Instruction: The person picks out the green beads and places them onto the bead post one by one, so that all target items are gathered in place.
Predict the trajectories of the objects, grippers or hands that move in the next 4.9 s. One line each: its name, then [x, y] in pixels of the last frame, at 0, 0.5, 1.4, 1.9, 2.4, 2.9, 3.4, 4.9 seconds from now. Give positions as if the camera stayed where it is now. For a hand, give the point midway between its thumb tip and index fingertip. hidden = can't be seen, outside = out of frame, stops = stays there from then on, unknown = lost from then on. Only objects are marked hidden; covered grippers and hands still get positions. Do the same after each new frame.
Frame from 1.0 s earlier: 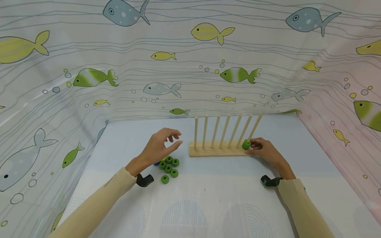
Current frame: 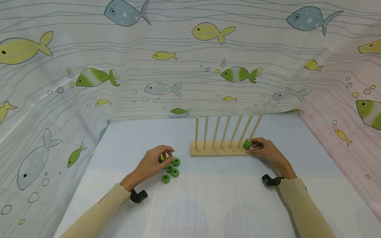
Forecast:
green bead: [166, 178] [166, 178] [166, 178] [166, 178] [166, 178] [166, 174] [166, 168] [171, 155]
left hand: [170, 156] [168, 166] [166, 174] [165, 177] [164, 181] [164, 177] [163, 171] [169, 157]

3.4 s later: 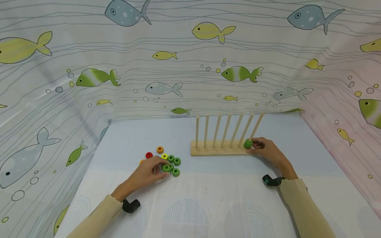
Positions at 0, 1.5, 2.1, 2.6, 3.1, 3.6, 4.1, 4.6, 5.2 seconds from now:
green bead: [167, 168] [172, 154] [174, 151] [176, 145] [178, 140] [180, 134] [184, 128] [189, 122] [192, 114]
left hand: [164, 171] [169, 157] [172, 153] [174, 147] [176, 143] [178, 136] [182, 130] [187, 124] [190, 116]

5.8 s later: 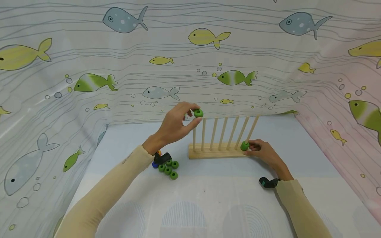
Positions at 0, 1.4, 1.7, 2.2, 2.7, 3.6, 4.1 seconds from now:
green bead: [198, 113] [226, 114] [233, 113] [243, 116] [252, 115] [259, 114] [249, 138]
left hand: [197, 114] [226, 115] [233, 114] [243, 117] [251, 116] [259, 114] [259, 114]

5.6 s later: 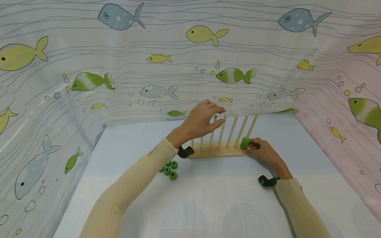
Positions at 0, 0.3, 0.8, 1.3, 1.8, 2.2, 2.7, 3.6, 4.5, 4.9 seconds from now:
left hand: [222, 117] [212, 114] [194, 117] [184, 129] [179, 144] [170, 152] [161, 160] [157, 169] [158, 168] [156, 165]

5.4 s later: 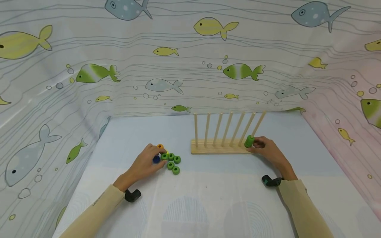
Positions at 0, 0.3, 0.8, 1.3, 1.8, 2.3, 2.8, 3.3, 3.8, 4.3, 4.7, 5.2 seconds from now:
green bead: [165, 157] [165, 154] [166, 152] [169, 148] [171, 145] [174, 139] [176, 134] [179, 126] [184, 119] [189, 114] [192, 110] [201, 107]
left hand: [162, 159] [162, 157] [165, 154] [167, 150] [169, 147] [171, 141] [174, 135] [176, 128] [181, 120] [186, 115] [190, 111] [199, 108]

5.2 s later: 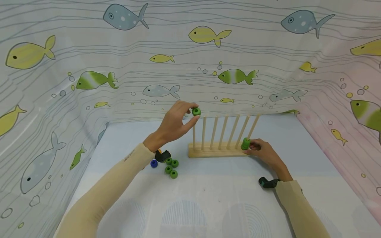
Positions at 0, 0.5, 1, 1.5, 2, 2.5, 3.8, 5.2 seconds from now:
green bead: [196, 111] [206, 113] [215, 111] [226, 113] [240, 113] [249, 114] [260, 112] [248, 137]
left hand: [194, 112] [204, 113] [214, 112] [225, 114] [239, 113] [250, 114] [259, 113] [239, 111]

